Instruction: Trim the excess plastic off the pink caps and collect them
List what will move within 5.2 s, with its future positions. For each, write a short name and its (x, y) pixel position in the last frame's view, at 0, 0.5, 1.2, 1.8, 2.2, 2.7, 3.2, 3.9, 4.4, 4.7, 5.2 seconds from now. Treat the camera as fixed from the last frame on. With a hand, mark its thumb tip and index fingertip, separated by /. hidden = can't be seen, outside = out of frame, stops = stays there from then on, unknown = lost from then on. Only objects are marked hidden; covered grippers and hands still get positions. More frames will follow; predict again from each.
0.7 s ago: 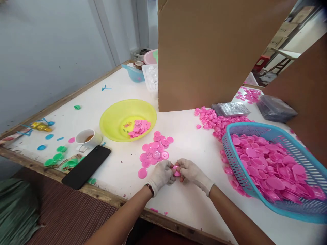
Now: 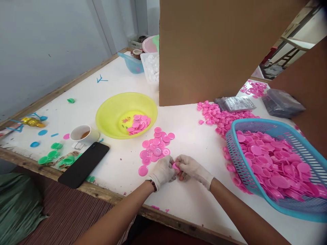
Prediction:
pink plastic cap: (176, 167) (273, 148) hidden hidden hidden hidden hidden hidden hidden hidden hidden
pink plastic disc: (176, 166) (273, 148) hidden hidden hidden hidden hidden hidden hidden hidden hidden
pink plastic cap: (210, 187) (210, 187) (175, 171) (176, 171) (177, 172) (176, 170) (175, 168) hidden hidden hidden hidden
pink plastic disc: (166, 152) (166, 152) (169, 155) (175, 167) (176, 167) (175, 167) (174, 167) hidden hidden hidden hidden
handful of pink caps: hidden hidden hidden hidden hidden hidden hidden hidden (209, 114) (200, 125) (193, 161)
left hand: (178, 171)/(175, 167) (200, 187)/(202, 178) (172, 171)/(173, 167) (175, 166)/(173, 168) (176, 168)/(173, 168) (177, 172)/(173, 169) (175, 172)/(174, 168) (163, 152)/(160, 140) (160, 154)/(160, 145) (166, 156)/(163, 144) (172, 167)/(176, 159)
right hand: (176, 166)/(176, 166) (257, 151)/(251, 149) (176, 156)/(171, 155) (175, 167)/(175, 169) (174, 167)/(174, 167) (174, 168)/(174, 168) (174, 166)/(174, 168) (201, 163)/(203, 150) (204, 111)/(209, 108) (196, 124)/(199, 119) (201, 164)/(201, 151)

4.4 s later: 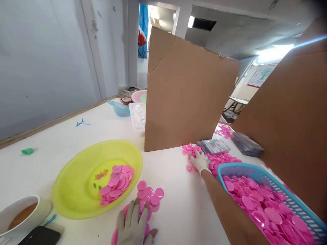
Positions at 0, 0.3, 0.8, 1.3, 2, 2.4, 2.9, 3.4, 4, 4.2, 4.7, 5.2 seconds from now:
handful of pink caps: (197, 157) (190, 170) (192, 233) (193, 244) (196, 229) (196, 229) (196, 229) hidden hidden hidden hidden hidden
left hand: (146, 227)/(146, 209) (155, 231)/(151, 208) outside/(170, 238) outside outside/(176, 241) outside (184, 240)/(187, 243) outside (190, 219)/(192, 211) (188, 219)/(191, 217) (178, 202)/(179, 192) (188, 213)/(190, 211)
right hand: (191, 155)/(195, 150) (186, 170)/(189, 164) (203, 239)/(198, 214) outside outside outside outside outside/(197, 241) (205, 225)/(197, 219) (199, 216)/(194, 217) outside (207, 225)/(200, 224)

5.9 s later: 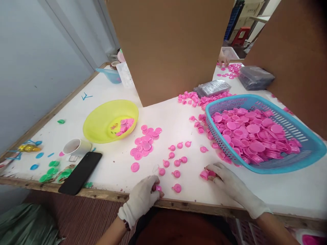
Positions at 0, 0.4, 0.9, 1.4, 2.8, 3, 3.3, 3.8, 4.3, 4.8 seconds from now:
pink plastic disc: (135, 167) (135, 167) (135, 167) (135, 167) (135, 167) (135, 167) (135, 167) (135, 167) (134, 170) (145, 171)
pink plastic cap: (177, 188) (177, 188) (188, 186) (198, 185) hidden hidden hidden hidden hidden hidden
pink plastic cap: hidden hidden hidden (161, 172) (161, 172) (161, 172) (161, 172) (161, 172) (161, 172) (150, 171)
left hand: (158, 188)/(158, 184) (157, 185)/(161, 185) (181, 183)/(184, 183) (194, 183)/(200, 181) (190, 131)/(189, 132) (194, 121)/(193, 117) (191, 118)/(192, 118) (178, 137)/(181, 137) (132, 173)/(133, 170) (141, 173)/(143, 173)
right hand: (213, 176)/(207, 172) (213, 167)/(206, 163) (210, 166)/(201, 161) (210, 167)/(206, 169) unknown

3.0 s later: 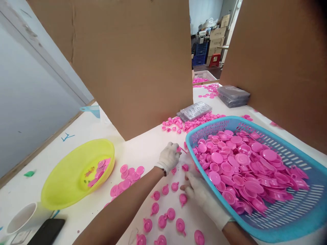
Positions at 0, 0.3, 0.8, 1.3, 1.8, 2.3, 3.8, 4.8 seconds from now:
pink plastic disc: outside outside outside outside outside (134, 240) outside outside
pink plastic cap: (141, 240) (141, 240) (141, 240) (141, 240) outside (134, 241) outside outside
left hand: (180, 155)/(179, 149) (177, 151)/(179, 150) (163, 181)/(167, 178) outside outside outside outside outside
right hand: (186, 182)/(183, 174) (185, 171)/(182, 168) (186, 186)/(182, 180) (184, 197)/(184, 184) outside (135, 236)/(138, 238) outside outside

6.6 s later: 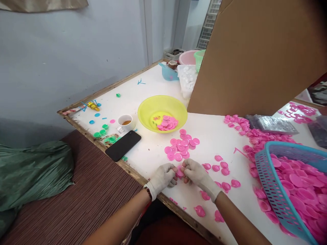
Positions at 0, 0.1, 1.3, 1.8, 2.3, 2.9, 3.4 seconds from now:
pink plastic cap: (179, 173) (178, 173) (189, 163) hidden hidden hidden hidden
pink plastic cap: (205, 195) (205, 195) (205, 195) (191, 184) (179, 174) (181, 176) (180, 174)
pink plastic disc: hidden hidden hidden hidden (191, 152) (180, 172) (180, 171)
left hand: (179, 168)/(177, 174) (181, 169)/(177, 173) (183, 170)/(180, 167) (193, 179)/(194, 177) (179, 170)/(180, 170) (182, 172)/(179, 171) (183, 175)/(178, 171)
right hand: (183, 168)/(184, 167) (179, 170)/(181, 170) (196, 164)/(194, 163) (205, 162)/(204, 164) (194, 151)/(194, 152) (181, 173)/(182, 171) (181, 173)/(181, 171)

